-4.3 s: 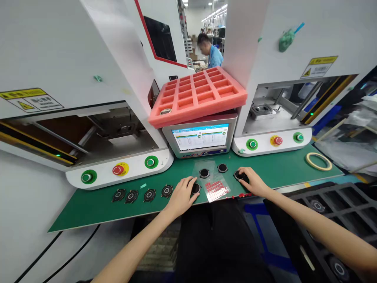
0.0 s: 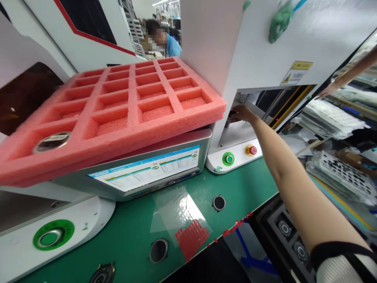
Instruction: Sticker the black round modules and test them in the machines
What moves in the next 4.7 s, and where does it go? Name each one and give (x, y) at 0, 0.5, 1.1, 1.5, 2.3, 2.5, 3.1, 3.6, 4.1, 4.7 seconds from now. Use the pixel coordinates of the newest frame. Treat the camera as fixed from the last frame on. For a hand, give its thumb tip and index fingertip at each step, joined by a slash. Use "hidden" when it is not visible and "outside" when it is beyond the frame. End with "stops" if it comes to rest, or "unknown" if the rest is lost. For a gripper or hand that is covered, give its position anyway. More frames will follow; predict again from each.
black round module: (158, 251) (158, 251) (158, 251) (162, 254) outside outside outside outside outside outside
black round module: (233, 114) (234, 116) (234, 120) (235, 122) (235, 122) hidden hidden hidden hidden hidden
right hand: (227, 111)/(227, 109) (227, 113)/(228, 111) (198, 181)/(206, 186) (176, 195)/(180, 186) outside unknown

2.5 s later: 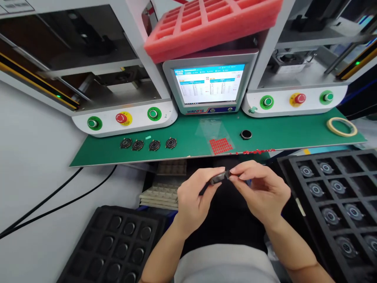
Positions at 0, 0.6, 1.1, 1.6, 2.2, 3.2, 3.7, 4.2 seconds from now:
black round module: (219, 178) (226, 180) (223, 178) (221, 175) (216, 172) (227, 169) (369, 183) outside
small red sticker: hidden hidden hidden hidden (233, 180) (206, 203) (213, 198) (209, 192)
left hand: (217, 182)/(224, 172) (223, 183)/(232, 175) (222, 183)/(229, 174) (218, 179)/(226, 172) (212, 174)/(217, 166) (227, 169)/(220, 169) (235, 174)/(236, 176) (231, 173)/(230, 174)
right hand: (231, 178)/(238, 181) (235, 179)/(247, 182) (234, 183)/(242, 181) (232, 178)/(245, 179) (236, 185)/(243, 198) (231, 175)/(235, 160) (360, 185)/(372, 184) outside

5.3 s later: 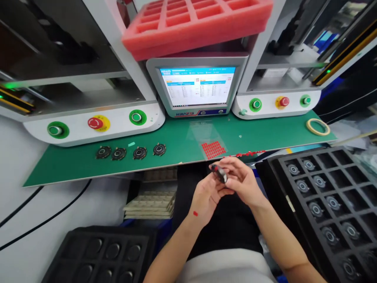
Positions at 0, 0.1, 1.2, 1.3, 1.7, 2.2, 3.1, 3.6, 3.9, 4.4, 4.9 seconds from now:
black round module: (219, 173) (219, 182) (222, 196) (222, 196) (229, 204) (225, 200) (196, 167) (219, 175) (239, 187) (329, 158) (321, 160)
small red sticker: (195, 213) (199, 217) hidden hidden hidden hidden hidden (203, 212) (212, 220) (205, 206) (207, 208)
left hand: (218, 178)/(227, 175) (222, 181)/(224, 179) (224, 197)/(227, 189) (224, 198)/(226, 190) (226, 206)/(233, 194) (226, 201)/(230, 189) (198, 167)/(197, 168) (226, 175)/(220, 174) (239, 192)/(228, 183) (216, 171)/(218, 184) (208, 170)/(206, 198)
right hand: (224, 178)/(221, 160) (224, 197)/(223, 170) (231, 197)/(239, 203) (231, 197)/(240, 205) (239, 200)/(250, 207) (234, 201)/(248, 207) (199, 221)/(219, 217) (232, 182)/(235, 175) (244, 186)/(242, 176) (331, 151)/(333, 152) (322, 156)/(322, 152)

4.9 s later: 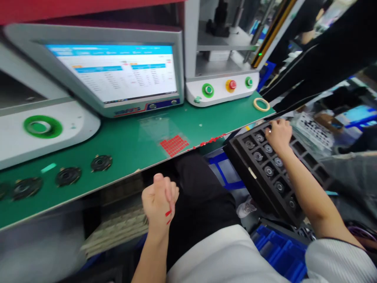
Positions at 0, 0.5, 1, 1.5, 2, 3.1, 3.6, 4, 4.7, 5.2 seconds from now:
small red sticker: (168, 213) (153, 220) hidden hidden hidden hidden hidden hidden hidden hidden
left hand: (160, 171)/(168, 201) (120, 188)/(154, 209) (132, 189)/(162, 210) (110, 193)/(143, 213) (134, 185)/(149, 207) (105, 182)/(138, 186) (174, 176)/(166, 168) (175, 175)/(174, 172) (178, 159)/(179, 148) (178, 158)/(180, 148)
right hand: (267, 128)/(267, 125) (168, 218)/(168, 216) (165, 221)/(175, 215) (191, 186)/(201, 189) (211, 135)/(220, 141) (196, 179)/(206, 182) (226, 130)/(224, 131) (216, 132)/(220, 133) (168, 140)/(162, 141) (168, 140)/(162, 140)

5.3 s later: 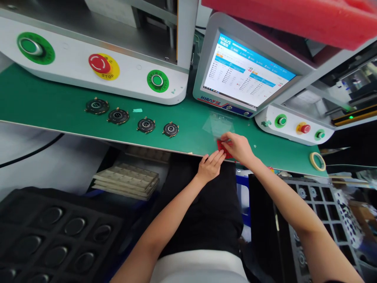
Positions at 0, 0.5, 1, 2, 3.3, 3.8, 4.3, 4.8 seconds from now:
black round module: (52, 216) (52, 216) (52, 216) (52, 216) (160, 210) (215, 207) (232, 217) (230, 219)
small red sticker: hidden hidden hidden hidden (216, 209) (245, 234) (243, 230) (240, 227)
left hand: (218, 162)/(226, 154) (217, 162)/(225, 154) (217, 162)/(225, 154) (161, 198)/(167, 191) (168, 229)/(155, 192) (223, 215)/(217, 219) (228, 238)/(239, 206) (228, 236)/(236, 205)
right hand: (224, 143)/(219, 140) (224, 142)/(219, 141) (224, 142)/(220, 142) (223, 195)/(227, 190) (216, 207)/(223, 198) (243, 232)/(253, 222) (244, 232)/(248, 216) (241, 232)/(248, 217)

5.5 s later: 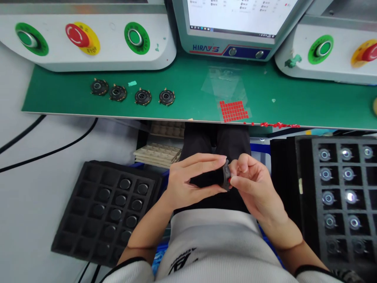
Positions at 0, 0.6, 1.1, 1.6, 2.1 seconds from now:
black round module: (226, 175) (229, 161) (231, 149) (224, 162) (231, 163)
small red sticker: (229, 181) (225, 156) (222, 139) (225, 147) (228, 158)
right hand: (229, 178)/(244, 173) (226, 179)/(223, 160) (247, 157)/(253, 159) (244, 165)/(253, 167) (241, 167)/(245, 156)

